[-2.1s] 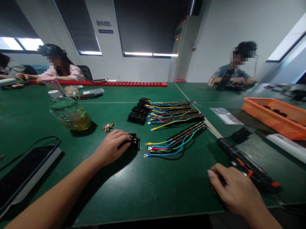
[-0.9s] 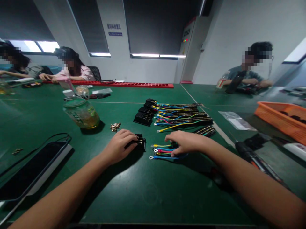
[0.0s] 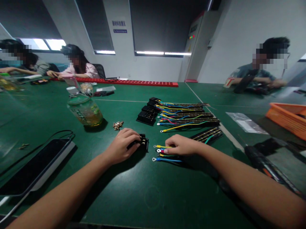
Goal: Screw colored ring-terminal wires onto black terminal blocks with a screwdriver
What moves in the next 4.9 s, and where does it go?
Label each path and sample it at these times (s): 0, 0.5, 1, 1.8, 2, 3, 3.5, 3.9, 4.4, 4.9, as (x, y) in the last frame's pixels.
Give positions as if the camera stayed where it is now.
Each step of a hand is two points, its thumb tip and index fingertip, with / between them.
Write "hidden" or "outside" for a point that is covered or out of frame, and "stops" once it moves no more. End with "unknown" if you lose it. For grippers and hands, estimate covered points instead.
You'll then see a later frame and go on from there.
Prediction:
right hand: (163, 153)/(172, 153) (160, 148)/(169, 150) (159, 145)/(167, 148) (158, 146)/(166, 150) (158, 145)/(166, 150) (158, 147)/(159, 148) (157, 154)/(158, 151) stops

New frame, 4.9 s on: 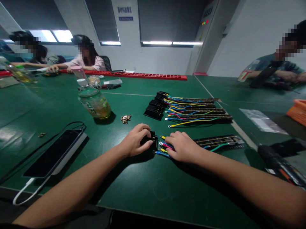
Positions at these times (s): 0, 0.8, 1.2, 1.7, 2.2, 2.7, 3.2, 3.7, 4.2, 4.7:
right hand: (166, 147)/(167, 145) (167, 150)/(170, 147) (167, 150)/(171, 148) (164, 150)/(171, 147) (166, 146)/(170, 148) (165, 145)/(169, 147) (163, 146)/(168, 147) (160, 147)/(165, 149) (159, 146)/(164, 150) (157, 145)/(162, 148)

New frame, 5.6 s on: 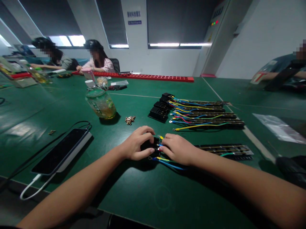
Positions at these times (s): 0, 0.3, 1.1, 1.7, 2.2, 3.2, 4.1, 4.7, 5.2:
left hand: (153, 150)/(153, 144) (148, 142)/(150, 137) (127, 122)/(127, 122) (128, 123)/(127, 124) (127, 121)/(125, 123) (128, 116)/(130, 120) (147, 128)/(149, 135) (150, 131)/(151, 137) (152, 131)/(151, 138)

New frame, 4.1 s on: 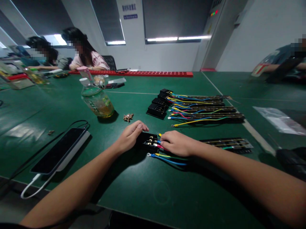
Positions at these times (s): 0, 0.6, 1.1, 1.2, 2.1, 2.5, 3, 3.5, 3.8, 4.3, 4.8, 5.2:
left hand: (144, 124)/(146, 131) (147, 128)/(149, 134) (149, 128)/(149, 135) (149, 128)/(149, 135) (149, 128)/(149, 135) (149, 128)/(149, 135) (149, 128)/(150, 135) (147, 128)/(149, 133) (145, 126)/(147, 130) (146, 129)/(150, 130) (148, 131)/(149, 129) (148, 133)/(152, 132)

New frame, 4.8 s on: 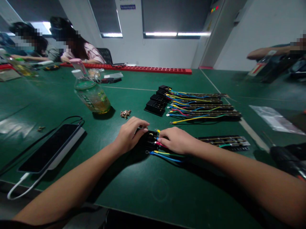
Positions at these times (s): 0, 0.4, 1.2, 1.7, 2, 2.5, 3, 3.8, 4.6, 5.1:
small brass screw: (145, 128) (149, 130) (150, 131) (153, 132) (154, 133) (155, 133) (156, 134) hidden hidden hidden
left hand: (146, 128)/(148, 126) (147, 130)/(150, 129) (148, 130)/(150, 128) (150, 132)/(151, 131) (152, 133)/(153, 133) (153, 133)/(154, 134) (153, 134)/(155, 134) (153, 133)/(155, 135) (153, 145)/(153, 135) (153, 144)/(153, 137)

